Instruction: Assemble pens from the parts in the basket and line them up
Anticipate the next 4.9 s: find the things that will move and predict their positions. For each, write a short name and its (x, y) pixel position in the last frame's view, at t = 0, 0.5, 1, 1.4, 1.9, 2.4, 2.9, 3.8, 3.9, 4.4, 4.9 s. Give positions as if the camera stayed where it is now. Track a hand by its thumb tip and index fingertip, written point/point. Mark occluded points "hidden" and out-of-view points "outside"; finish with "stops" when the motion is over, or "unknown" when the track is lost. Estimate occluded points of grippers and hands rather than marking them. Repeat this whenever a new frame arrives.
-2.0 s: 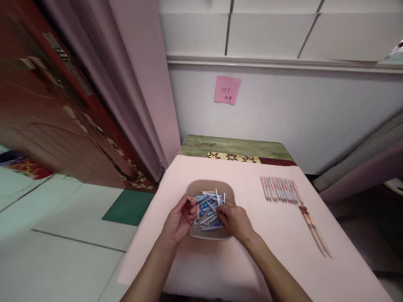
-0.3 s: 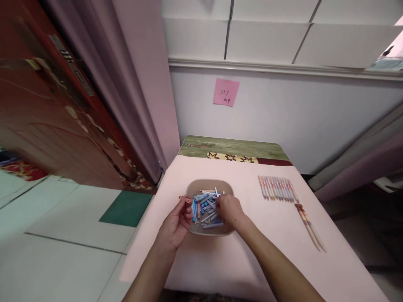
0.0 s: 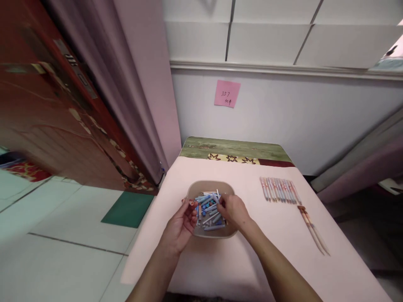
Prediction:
orange patterned upper pen barrel: (190, 202) (189, 201) (183, 201) (184, 202) (186, 203) (203, 205) (186, 199) (197, 200) (197, 201) (198, 202) (212, 210)
pale peach lower pen barrel: hidden hidden hidden hidden (212, 184) (215, 201) (197, 201) (207, 203) (207, 203) (209, 206) (222, 216)
thin white ink refill: hidden hidden hidden hidden hidden hidden (221, 199) (236, 206) (234, 207) (223, 214) hidden
left hand: (189, 201)/(192, 201) (189, 199)/(192, 199) (184, 199)/(187, 199) (184, 200)/(187, 200) (187, 201)/(189, 203) (203, 204)/(207, 203) (187, 199)/(191, 199) (198, 199)/(202, 201) (199, 200)/(202, 201) (200, 202)/(205, 202) (214, 208)/(219, 209)
right hand: (221, 204)/(221, 205) (220, 207)/(221, 207) (228, 188)/(226, 189) (212, 193)/(212, 193) (214, 188)/(214, 186) (216, 204)/(212, 200) (224, 196)/(225, 198) (248, 210)/(244, 206) (245, 210)/(243, 207) (230, 221)/(225, 213) (226, 215)/(221, 209)

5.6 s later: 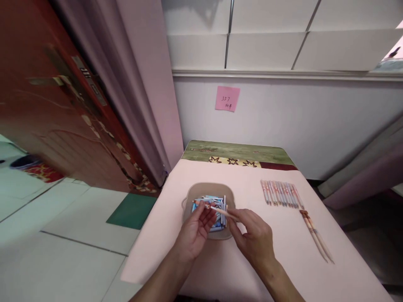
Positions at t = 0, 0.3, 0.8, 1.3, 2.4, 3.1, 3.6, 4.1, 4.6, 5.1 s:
orange patterned upper pen barrel: (202, 204) (203, 206) (205, 207) (208, 210) (206, 223) (214, 237) (220, 249) (209, 232) (211, 217) (221, 217)
pale peach lower pen barrel: (221, 212) (220, 214) (221, 216) (223, 220) (227, 237) (237, 257) (239, 269) (223, 253) (221, 235) (230, 234)
left hand: (204, 204)/(207, 204) (207, 207)/(209, 205) (210, 207)/(211, 207) (214, 209)/(214, 209) (214, 222)/(212, 219) (219, 240)/(221, 234) (231, 258)/(231, 254) (217, 239)/(217, 238) (217, 224)/(218, 226) (229, 223)/(229, 226)
right hand: (232, 220)/(227, 213) (229, 220)/(225, 215) (229, 222)/(227, 219) (231, 226)/(228, 224) (236, 244)/(235, 240) (241, 263)/(238, 259) (250, 283)/(245, 276) (223, 263)/(222, 254) (220, 242)/(218, 242) (229, 239)/(228, 242)

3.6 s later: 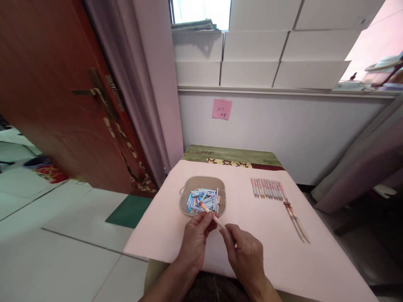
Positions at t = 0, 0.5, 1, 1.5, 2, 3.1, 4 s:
orange patterned upper pen barrel: (206, 209) (199, 199) (201, 186) (211, 186) (231, 186) (231, 202) (211, 214)
pale peach lower pen barrel: (219, 223) (208, 212) (208, 197) (216, 197) (233, 205) (237, 224) (217, 232)
left hand: (213, 213)/(215, 214) (205, 207)/(206, 209) (206, 197)/(207, 201) (216, 197)/(216, 201) (203, 196)/(207, 197) (206, 192)/(207, 193) (207, 200)/(208, 200)
right hand: (226, 230)/(224, 231) (208, 224)/(209, 220) (207, 210)/(207, 213) (215, 208)/(214, 213) (233, 206)/(230, 211) (233, 223)/(229, 229) (218, 240)/(216, 245)

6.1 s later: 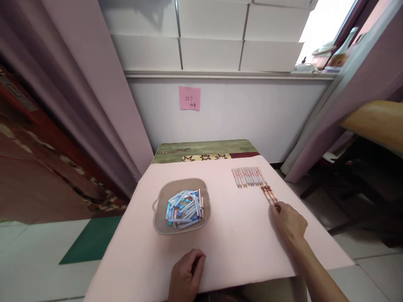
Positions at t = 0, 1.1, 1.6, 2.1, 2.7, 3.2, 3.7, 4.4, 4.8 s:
beige plastic basket of pen parts: (182, 206) (182, 206) (182, 206) (182, 206) (182, 206) (182, 206) (185, 220) stops
orange patterned upper pen barrel: hidden hidden hidden hidden (171, 196) (148, 206) (156, 213) (165, 215) (170, 216)
left hand: (204, 259)/(205, 263) (204, 259)/(205, 266) (169, 210)/(170, 209) (177, 213)/(178, 211) (177, 195)/(174, 201) (148, 203)/(149, 205) (159, 212)/(161, 212) (165, 213)/(168, 213) (173, 219)/(174, 215)
right hand: (275, 205)/(275, 206) (251, 209)/(253, 212) (216, 211)/(216, 215) (216, 213)/(215, 217) (216, 213)/(215, 219) (210, 216)/(209, 215) (198, 235)/(202, 238) (190, 216)/(191, 221) (182, 220)/(182, 223)

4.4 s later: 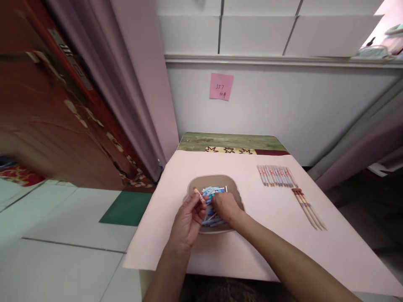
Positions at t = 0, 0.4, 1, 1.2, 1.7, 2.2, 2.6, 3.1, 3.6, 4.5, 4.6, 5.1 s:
orange patterned upper pen barrel: (200, 196) (204, 198) (217, 200) (221, 205) (228, 207) (226, 206) (225, 207) (224, 202) (227, 203) (189, 194) (189, 195) (216, 200)
short white pen plunger: hidden hidden (234, 200) (231, 208) (236, 208) (237, 209) (238, 206) (238, 209) (236, 210) hidden hidden hidden
left hand: (201, 194)/(201, 194) (208, 200)/(207, 197) (215, 198)/(217, 199) (219, 203)/(222, 202) (229, 207)/(229, 203) (234, 208)/(228, 205) (231, 209)/(226, 203) (224, 211)/(229, 200) (224, 212)/(230, 201) (190, 194)/(191, 194) (191, 194)/(192, 194) (214, 196)/(214, 198)
right hand: (216, 202)/(216, 206) (208, 204)/(207, 207) (236, 206)/(234, 205) (238, 212)/(234, 210) (243, 213)/(237, 211) (243, 213)/(239, 211) (245, 207)/(243, 209) (242, 213)/(243, 210) (243, 215)/(240, 214) (234, 202)/(230, 199) (231, 200)/(228, 199) (227, 204)/(223, 201)

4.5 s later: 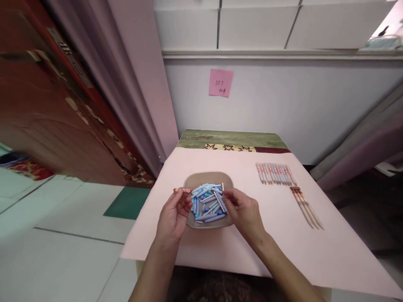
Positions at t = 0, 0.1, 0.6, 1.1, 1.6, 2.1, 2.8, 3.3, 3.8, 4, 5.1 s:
beige plastic basket of pen parts: (209, 200) (209, 200) (209, 200) (209, 200) (209, 200) (213, 193) (212, 188) stops
orange patterned upper pen barrel: (183, 190) (182, 191) (208, 197) (206, 195) (195, 183) (190, 172) (206, 181) (188, 174) (188, 175) (190, 175) (195, 178)
left hand: (183, 190)/(184, 190) (184, 190)/(185, 191) (207, 193)/(207, 194) (208, 193)/(207, 194) (193, 183)/(194, 182) (188, 170)/(188, 170) (204, 181)/(208, 179) (186, 173)/(187, 171) (187, 174)/(187, 173) (189, 174)/(189, 173) (194, 177)/(195, 176)
right hand: (227, 199)/(222, 196) (223, 197)/(221, 195) (218, 201)/(214, 198) (210, 197)/(211, 198) (234, 193)/(239, 189) (239, 192)/(237, 187) (223, 184)/(221, 185) (228, 182)/(225, 183) (219, 188)/(216, 191) (218, 191)/(214, 193) (216, 198)/(216, 197)

